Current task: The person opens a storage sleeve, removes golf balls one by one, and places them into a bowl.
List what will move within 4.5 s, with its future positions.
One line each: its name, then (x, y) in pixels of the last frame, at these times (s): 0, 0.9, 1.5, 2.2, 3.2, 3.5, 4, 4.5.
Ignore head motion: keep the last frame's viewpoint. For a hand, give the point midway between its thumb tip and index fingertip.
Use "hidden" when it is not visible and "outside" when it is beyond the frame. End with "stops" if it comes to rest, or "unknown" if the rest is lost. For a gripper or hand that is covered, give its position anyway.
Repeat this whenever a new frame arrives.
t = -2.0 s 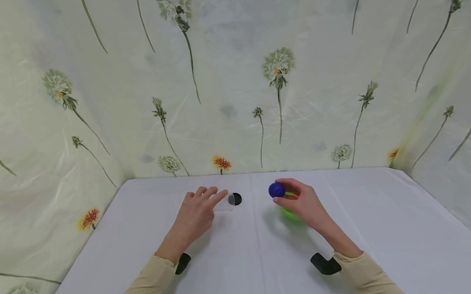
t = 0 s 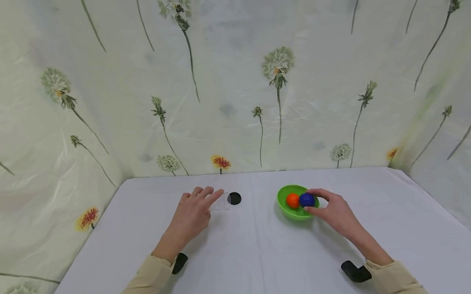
right hand: (311, 197) (308, 199) (309, 199) (306, 194) (279, 193) (269, 194) (255, 198) (245, 200)

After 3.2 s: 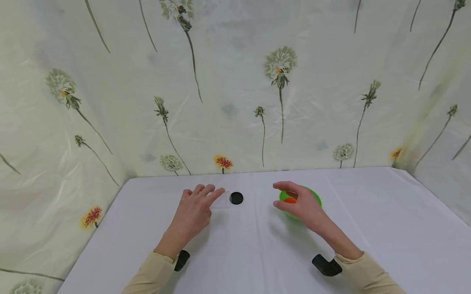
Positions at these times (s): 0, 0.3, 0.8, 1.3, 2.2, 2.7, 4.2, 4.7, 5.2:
orange golf ball: hidden hidden hidden hidden (195, 193) (214, 196) (243, 200) (251, 196) (260, 192)
right hand: (281, 193) (271, 194) (257, 197) (247, 199) (242, 199) (241, 199) (249, 198) (256, 194) (266, 190)

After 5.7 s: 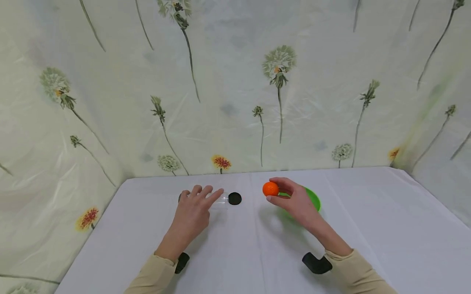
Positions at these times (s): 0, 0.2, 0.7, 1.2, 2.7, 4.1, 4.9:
orange golf ball: (270, 189) (274, 188) (286, 185) (293, 186) (293, 197) (292, 196) hidden
clear plastic storage sleeve: (204, 199) (204, 199) (203, 199) (203, 200) (201, 200) (205, 192) (206, 188)
left hand: (223, 197) (223, 196) (224, 197) (223, 198) (221, 199) (221, 191) (219, 179)
right hand: (276, 188) (280, 185) (291, 183) (298, 184) (301, 187) (281, 189) (278, 193)

